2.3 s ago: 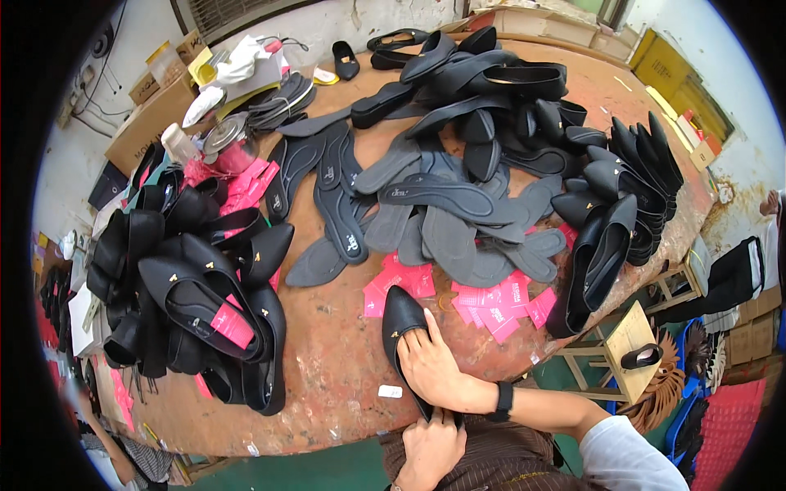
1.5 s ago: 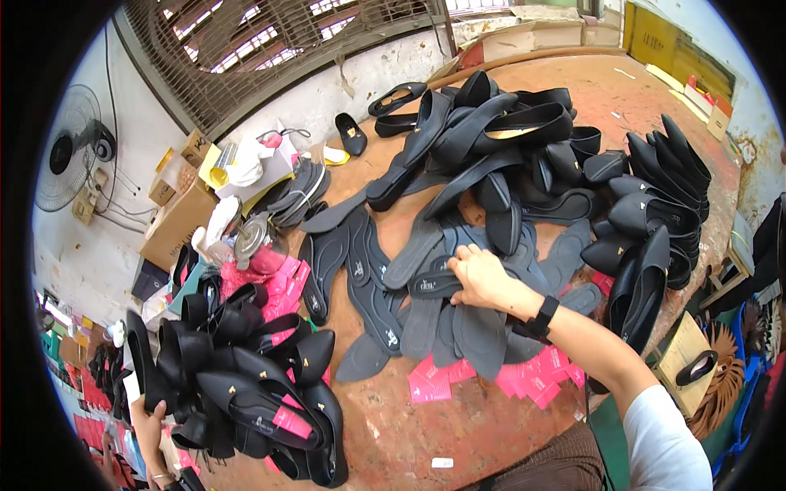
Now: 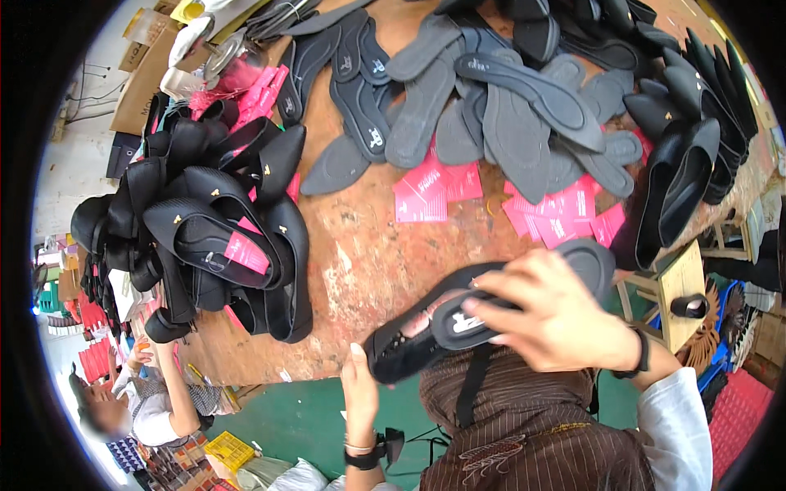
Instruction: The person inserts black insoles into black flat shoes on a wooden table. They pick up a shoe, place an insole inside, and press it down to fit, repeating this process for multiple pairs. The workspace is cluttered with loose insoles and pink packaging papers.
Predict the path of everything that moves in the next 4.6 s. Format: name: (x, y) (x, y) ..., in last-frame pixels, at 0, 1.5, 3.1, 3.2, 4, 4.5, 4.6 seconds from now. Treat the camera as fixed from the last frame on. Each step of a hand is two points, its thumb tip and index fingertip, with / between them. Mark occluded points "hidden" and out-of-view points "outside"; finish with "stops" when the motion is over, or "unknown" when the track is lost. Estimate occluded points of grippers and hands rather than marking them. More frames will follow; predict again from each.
black insole with white logo: (522, 297) (475, 279) hidden hidden hidden hidden hidden
black pointed flat shoe with gold emblem: (430, 319) (472, 295) (477, 260) (477, 261) (121, 233) hidden hidden
black insole with white logo: (531, 96) (531, 96) (531, 96) (531, 96) (512, 98) (530, 108) (526, 95)
gray-backed insole: (516, 135) (516, 135) (516, 135) (516, 135) (516, 135) (522, 165) (518, 159)
left hand: (351, 346)/(367, 345) (486, 367)/(463, 340) (508, 365)/(495, 337) (508, 365)/(496, 337) (98, 249)/(84, 240) (510, 141)/(483, 126) (507, 137)/(491, 123)
right hand: (503, 342)/(480, 301) (469, 226)/(478, 189) (474, 271)/(479, 257) (474, 268)/(479, 258) (493, 113)/(506, 71) (532, 142)/(531, 93) (534, 143)/(526, 75)

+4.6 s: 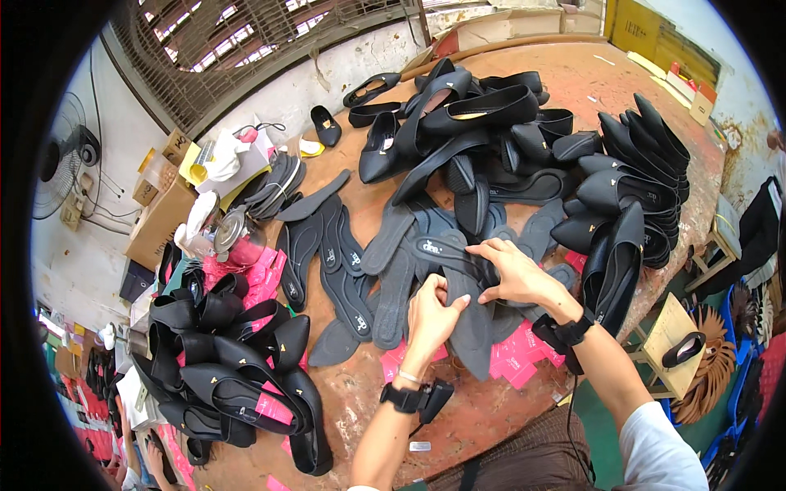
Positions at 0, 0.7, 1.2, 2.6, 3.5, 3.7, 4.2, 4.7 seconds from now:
black insole with white logo: (473, 261) (459, 258) (629, 257) (559, 325) (491, 433) (465, 442) (459, 444) (455, 443)
gray-backed insole: (470, 322) (435, 349) (335, 297) stops
black pointed flat shoe with gold emblem: (432, 107) (432, 107) (432, 107) (427, 116) (429, 448) (426, 449) (422, 451) (420, 455)
left hand: (463, 302)/(449, 294) (422, 344)/(408, 327) (346, 263)/(312, 224) (421, 145)/(415, 143) (406, 490)/outside (424, 480)/(364, 467) (427, 488)/(390, 458) (400, 470)/(389, 460)
right hand: (485, 300)/(469, 246) (513, 252)/(508, 253) (618, 269)/(609, 235) (571, 298)/(535, 299) (464, 464)/(446, 458) (439, 474)/(420, 466) (423, 471)/(408, 457) (438, 471)/(417, 458)

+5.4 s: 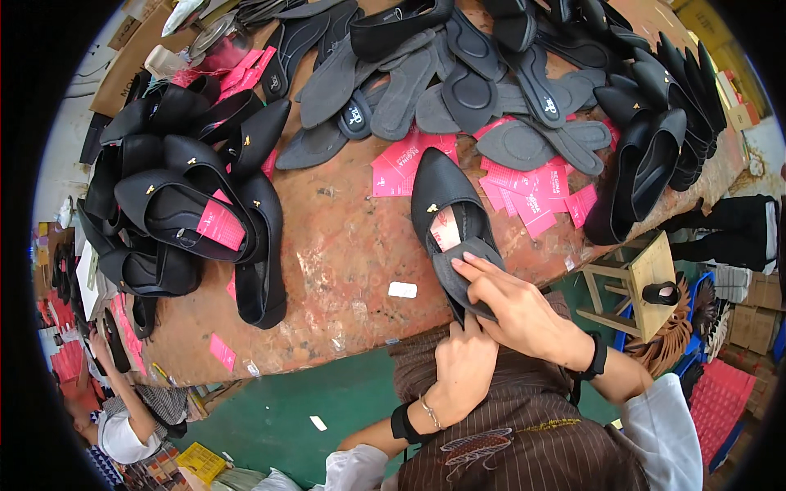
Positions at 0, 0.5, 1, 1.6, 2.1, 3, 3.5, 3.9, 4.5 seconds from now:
black pointed flat shoe with gold emblem: (452, 233) (449, 227) (448, 223) (445, 226) (384, 243) hidden hidden hidden hidden
black pointed flat shoe with gold emblem: hidden hidden hidden hidden hidden hidden (435, 4) (290, 205) (426, 268)
black insole with white logo: (536, 80) (536, 80) (536, 80) (536, 80) (536, 80) (528, 68) (529, 65) (545, 27) (688, 223)
left hand: (488, 337)/(478, 328) (492, 333)/(477, 306) (494, 328)/(479, 322) (490, 328)/(472, 302) (389, 367)/(373, 342) (535, 42)/outside outside (270, 249)/(258, 225) (420, 326)/(431, 284)
right hand: (479, 310)/(468, 292) (456, 250)/(446, 228) (448, 245)/(438, 204) (429, 236)/(433, 229) (459, 189)/(441, 184) (508, 97)/(540, 80) (516, 79)/(524, 82) (549, 75)/(558, 66) (666, 213)/(658, 212)

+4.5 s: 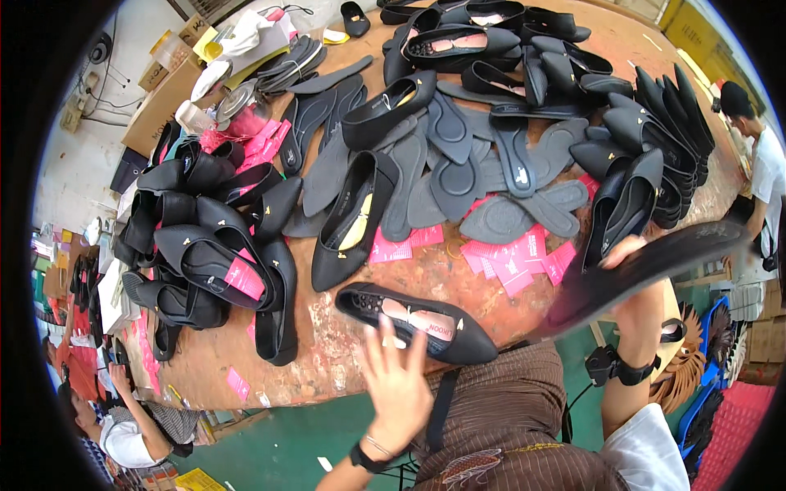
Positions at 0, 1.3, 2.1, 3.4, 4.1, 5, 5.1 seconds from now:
black pointed flat shoe with gold emblem: (418, 323) (428, 357) (443, 302) (447, 302) (157, 240) hidden hidden
black insole with white logo: (639, 273) (448, 348) (449, 328) hidden hidden hidden hidden
black insole with white logo: hidden hidden hidden hidden (541, 113) (515, 114) (491, 104)
black insole with gray underside: hidden hidden hidden hidden hidden (528, 111) (508, 97)
left hand: (411, 372)/(421, 336) (397, 392)/(384, 363) (479, 388)/(464, 373) (475, 390)/(463, 377) (165, 368)/(146, 346) (356, 149)/(353, 121) (375, 147)/(368, 125)
right hand: (622, 265)/(617, 264) (406, 399)/(381, 385) (456, 330)/(459, 321) (443, 315)/(442, 279) (533, 159)/(539, 156) (530, 119)/(534, 116) (526, 110)/(526, 105)

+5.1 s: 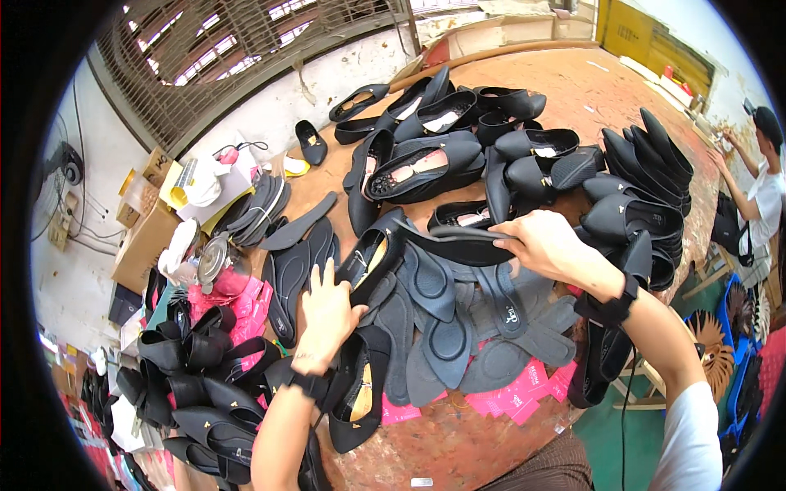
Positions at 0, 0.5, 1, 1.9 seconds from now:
black flat shoe with yellow interior: (370, 258) hidden hidden (418, 486)
black insole with white logo: (461, 248) (404, 368) (448, 278) (483, 288)
black insole with gray underside: (476, 233) (497, 373) (632, 358) (472, 450)
left hand: (356, 311)/(343, 288) (406, 392)/(413, 365) (450, 311)/(423, 298) outside
right hand: (498, 244)/(497, 235) (508, 390)/(467, 362) (655, 329)/(619, 306) outside/(441, 490)

